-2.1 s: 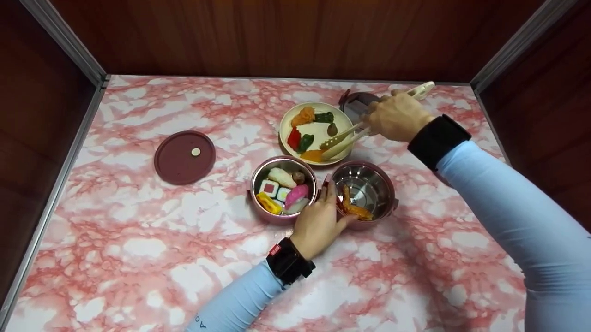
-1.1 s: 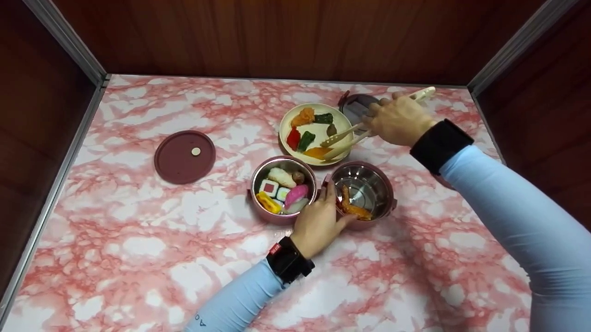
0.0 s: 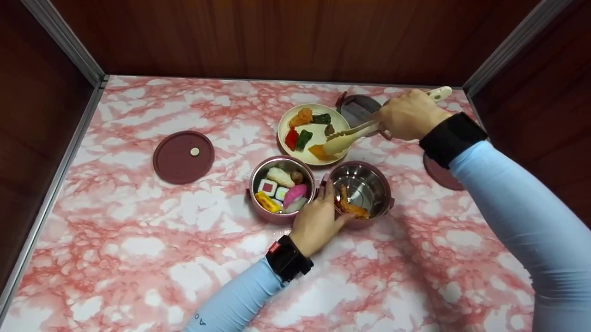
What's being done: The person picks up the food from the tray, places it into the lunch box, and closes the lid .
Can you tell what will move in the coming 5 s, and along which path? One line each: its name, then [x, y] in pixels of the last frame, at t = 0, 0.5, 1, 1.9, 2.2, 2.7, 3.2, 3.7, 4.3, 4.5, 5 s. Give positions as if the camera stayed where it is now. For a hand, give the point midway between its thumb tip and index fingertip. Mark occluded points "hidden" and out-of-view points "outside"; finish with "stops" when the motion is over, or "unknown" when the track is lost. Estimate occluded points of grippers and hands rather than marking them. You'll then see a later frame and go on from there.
pale yellow tongs: [380, 124] [382, 121] [404, 108] [438, 170] [428, 178] [423, 171] [414, 140] [388, 142] [386, 145] [396, 150] [419, 177]
orange toy chicken wing: [320, 151] [320, 148] [326, 132] [360, 186] stops
right hand: [390, 126] [392, 125] [412, 112] [444, 172] [433, 178] [427, 172] [414, 138] [390, 138] [389, 142] [398, 145] [429, 176]

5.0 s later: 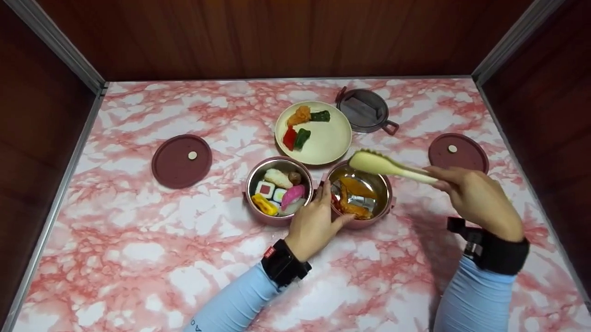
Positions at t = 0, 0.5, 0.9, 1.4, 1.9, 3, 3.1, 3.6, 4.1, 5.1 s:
pale yellow tongs: [421, 174] [405, 188] [403, 188] [426, 156] [425, 148] [353, 88] [346, 87] [337, 89] [344, 94] [437, 143]
orange toy fried drumstick: [299, 115] [299, 115] [299, 115] [299, 115] [299, 115] [299, 115] [299, 115] [299, 117] [301, 120] [346, 142]
right hand: [431, 173] [412, 185] [411, 184] [439, 158] [433, 152] [358, 84] [353, 83] [347, 86] [357, 90] [443, 140]

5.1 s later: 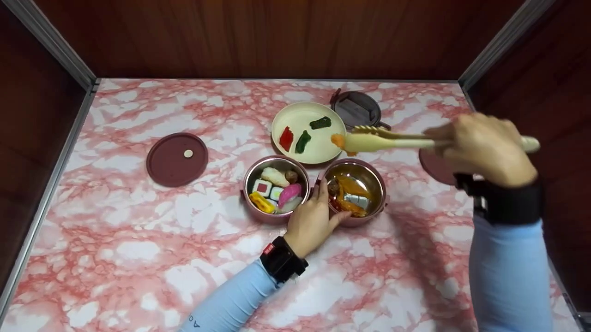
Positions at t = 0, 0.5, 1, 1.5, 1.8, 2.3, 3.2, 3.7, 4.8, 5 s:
pale yellow tongs: [430, 141] [433, 177] [431, 192] [432, 193] [432, 191] [427, 170] [413, 154] [401, 157] [365, 99] [366, 102]
orange toy fried drumstick: [343, 141] [347, 175] [348, 185] stops
right hand: [436, 139] [435, 173] [431, 193] [432, 198] [430, 193] [430, 170] [419, 156] [406, 157] [381, 100] [382, 100]

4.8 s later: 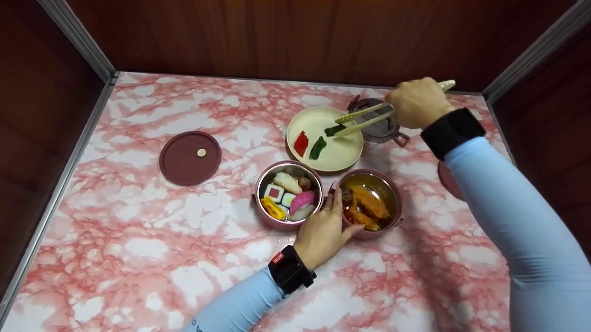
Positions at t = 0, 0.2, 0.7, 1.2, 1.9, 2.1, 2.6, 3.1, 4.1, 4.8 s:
pale yellow tongs: [387, 109] [388, 112] [408, 117] [461, 151] [449, 192] [443, 194] [457, 193] [452, 172] [371, 126] [376, 132]
green toy pepper piece: [334, 130] [334, 133] [341, 135] [367, 153] [369, 189] stops
right hand: [404, 111] [405, 111] [421, 120] [467, 156] [461, 198] [456, 202] [461, 201] [456, 171] [379, 118] [396, 134]

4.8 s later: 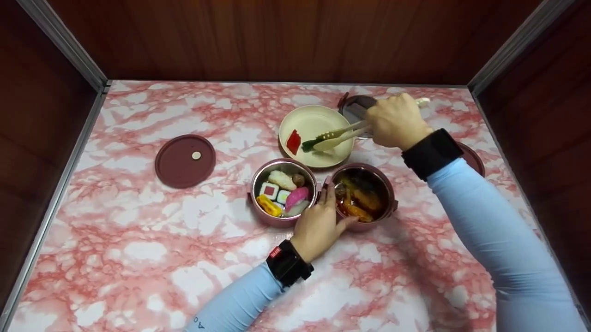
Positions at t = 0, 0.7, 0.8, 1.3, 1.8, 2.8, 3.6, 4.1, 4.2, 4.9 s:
pale yellow tongs: [365, 126] [429, 144] [440, 157] [439, 194] [436, 193] [436, 184] [369, 116] [336, 107] [334, 105] [329, 106]
green toy pepper piece: [310, 145] [338, 137] [347, 145] [352, 181] [347, 183] stops
right hand: [384, 127] [430, 145] [443, 158] [445, 193] [441, 193] [441, 183] [380, 113] [349, 97] [345, 95] [342, 100]

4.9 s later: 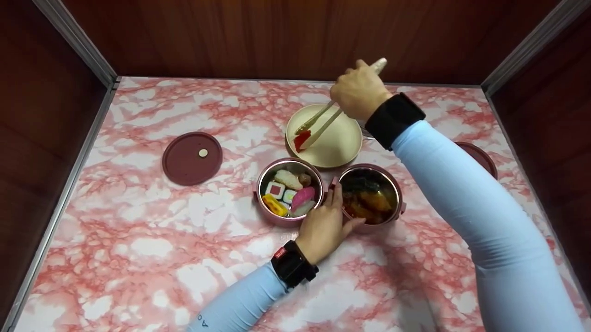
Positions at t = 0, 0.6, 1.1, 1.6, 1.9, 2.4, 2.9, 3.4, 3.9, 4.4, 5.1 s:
pale yellow tongs: [338, 105] [351, 122] [416, 144] [460, 203] [445, 215] [446, 216] [446, 180] [385, 131] [352, 133] stops
red toy pepper piece: [302, 140] [303, 141] [335, 138] [365, 186] [356, 203] [360, 205] stops
right hand: [351, 100] [369, 115] [418, 150] [459, 198] [448, 221] [447, 219] [449, 181] [393, 132] [362, 134] [360, 136] [383, 132]

